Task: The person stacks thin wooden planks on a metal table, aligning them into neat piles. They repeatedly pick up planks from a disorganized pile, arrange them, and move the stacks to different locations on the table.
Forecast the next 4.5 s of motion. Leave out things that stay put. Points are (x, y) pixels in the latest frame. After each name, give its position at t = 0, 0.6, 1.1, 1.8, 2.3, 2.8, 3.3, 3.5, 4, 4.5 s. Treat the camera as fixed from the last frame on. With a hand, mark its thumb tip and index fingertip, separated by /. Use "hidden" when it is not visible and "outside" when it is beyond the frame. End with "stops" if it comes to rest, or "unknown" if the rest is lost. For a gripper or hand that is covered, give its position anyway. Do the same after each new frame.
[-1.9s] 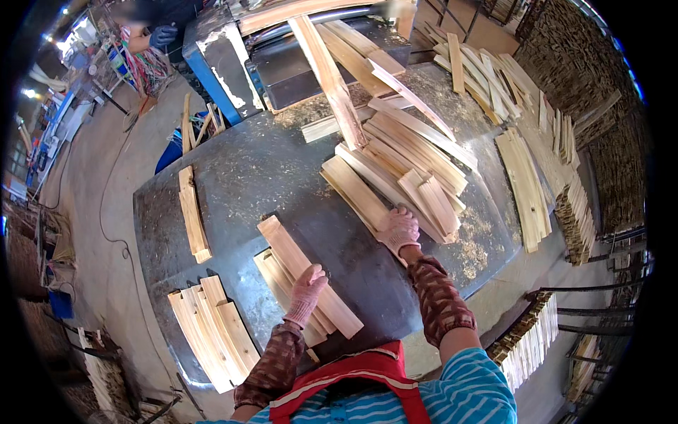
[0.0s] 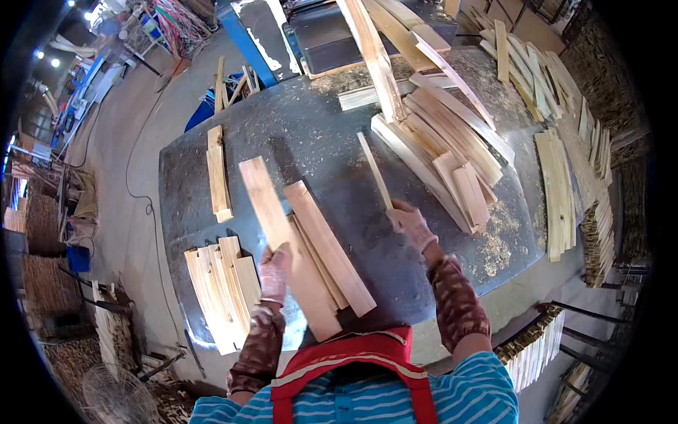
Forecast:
long wide plank: (288, 249) (255, 293) (246, 265) (246, 265) (246, 265) (246, 265) (246, 265) (246, 265) hidden hidden
medium tan plank: (376, 178) (366, 218) (285, 267) (267, 307) stops
short knotty plank: hidden hidden hidden (446, 213) (361, 243) (334, 236) (326, 231) (395, 208) (532, 197) (550, 203)
short wide plank: (471, 194) (471, 194) (471, 194) (451, 214) (397, 243) (378, 237) (349, 259) (337, 268) stops
left hand: (286, 249)/(285, 243) (258, 309)/(248, 300) (284, 275)/(286, 272) (289, 270)/(279, 256) (359, 239)/(372, 237) (330, 232)/(333, 230) (327, 235)/(330, 231) (393, 243)/(399, 229) (423, 214)/(386, 205) (418, 217)/(387, 213)
right hand: (392, 212)/(394, 201) (387, 240)/(374, 241) (338, 293)/(338, 283) (429, 238)/(438, 228) (409, 259)/(394, 251) (381, 254)/(379, 251) (374, 247)/(381, 233) (384, 259)/(408, 222) (529, 220)/(531, 215) (494, 215)/(494, 200)

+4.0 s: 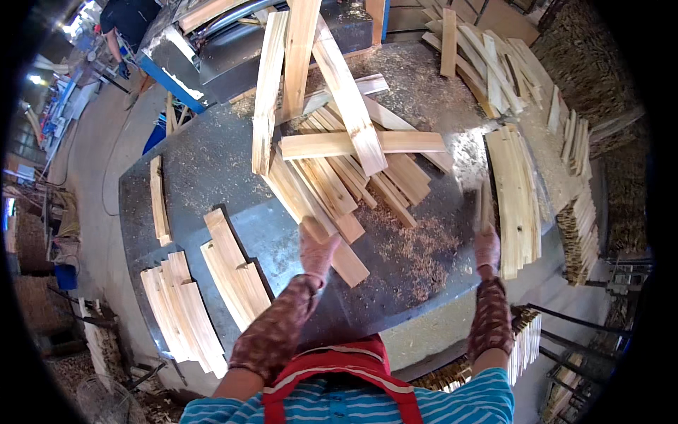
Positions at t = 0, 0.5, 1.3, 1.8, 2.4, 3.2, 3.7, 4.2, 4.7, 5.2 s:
short knotty plank: (484, 209) (502, 218) (502, 218) (502, 218) hidden hidden hidden hidden hidden hidden
short brown plank: hidden hidden (355, 185) (416, 228) (495, 226) stops
greyish plank: hidden hidden hidden (247, 189) (287, 226) (244, 255) (297, 256) (325, 258) (252, 261) (226, 265)
long golden plank: hidden (291, 197) (307, 195) (233, 234) (306, 281) (267, 280) (262, 268) (265, 261) (262, 253) (261, 256)
long pale plank: hidden hidden (293, 191) (283, 215) (271, 248) (239, 283) (233, 267) (226, 274) (207, 280) (196, 284)
left hand: (338, 236)/(304, 226) (339, 237)/(306, 233) (332, 217)/(327, 217) (235, 228)/(232, 218) (297, 262)/(295, 258) (260, 303)/(269, 286) (258, 294)/(253, 277) (239, 297)/(239, 285) (221, 297)/(228, 286) (211, 301)/(212, 302)
right hand: (480, 234)/(485, 227) (424, 235)/(425, 219) (350, 199)/(349, 178) (447, 230)/(446, 214) (398, 247)/(389, 232) (288, 275)/(286, 266) (353, 284)/(352, 276) (373, 279)/(365, 272) (288, 296)/(294, 265) (282, 283)/(273, 273)

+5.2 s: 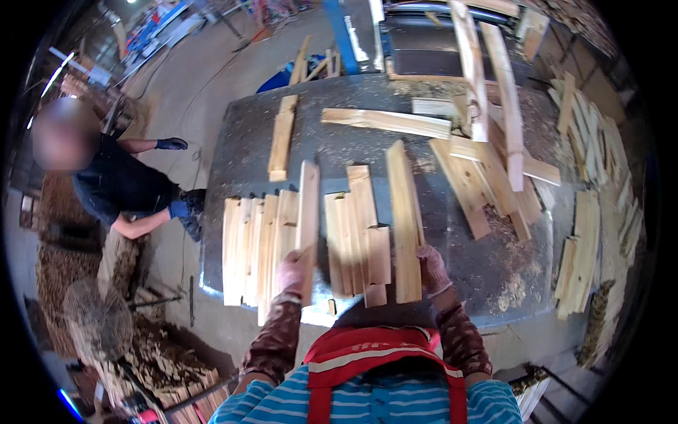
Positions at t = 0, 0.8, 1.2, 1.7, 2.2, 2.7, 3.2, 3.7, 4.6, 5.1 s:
greyish plank: (415, 212) (398, 204) (382, 242) (390, 240) stops
long golden plank: (404, 223) (356, 215) (296, 258) (294, 251) stops
yellowish brown plank: (497, 175) (497, 175) (497, 175) (497, 175) (516, 169) (498, 123) (504, 146) stops
medium golden plank: hidden hidden hidden hidden hidden hidden hidden (512, 192) (423, 246) (394, 238)
medium yellowish plank: hidden hidden hidden hidden hidden hidden hidden hidden (424, 238) (402, 218)
long thin planks: hidden hidden hidden hidden hidden (507, 201) (486, 185) (498, 254) (440, 252) (446, 260)
left hand: (310, 253)/(305, 255) (360, 235)/(357, 218) (293, 285)/(278, 271) (326, 258)/(312, 239) (454, 203)/(446, 176) (464, 171)/(464, 140) (458, 132)/(452, 111) (443, 263)/(437, 250) (412, 256)/(414, 254) (390, 246)/(399, 245)
right hand: (414, 254)/(401, 244) (385, 267)/(397, 240) (382, 277)/(393, 259) (487, 199)/(510, 184) (518, 198)/(528, 179) (534, 163)/(539, 140) (481, 203)/(494, 175) (497, 239)/(496, 221) (454, 279)/(465, 268) (412, 261)/(410, 244)

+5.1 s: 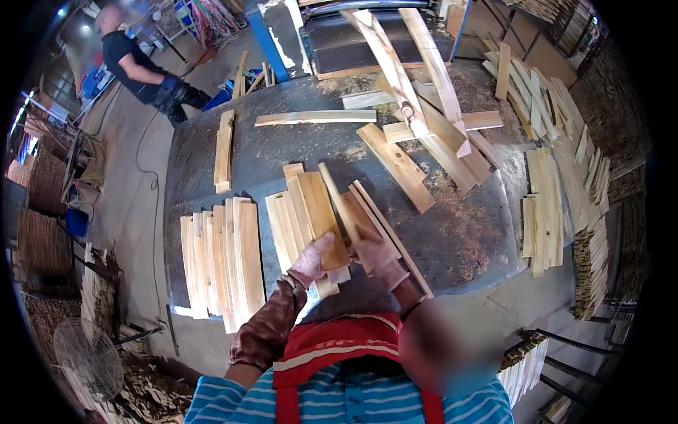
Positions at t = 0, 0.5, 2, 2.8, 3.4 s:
medium golden plank: (322, 219) (296, 212) (232, 237) stops
medium yellowish plank: (340, 206) (343, 212) (263, 272) (247, 272) (247, 272)
short tan plank: (360, 217) hidden (356, 228) (350, 228) (350, 228)
long thin planks: (392, 236) (392, 236) (392, 236) (392, 236) (376, 235)
left hand: (329, 233)/(342, 232) (297, 226)/(310, 224) (267, 273)/(250, 268) (308, 258)/(298, 243) (376, 243)/(365, 233)
right hand: (353, 243)/(351, 229) (363, 231)/(343, 229) (365, 267)/(378, 247) (371, 259)/(380, 240) (375, 257)/(383, 247)

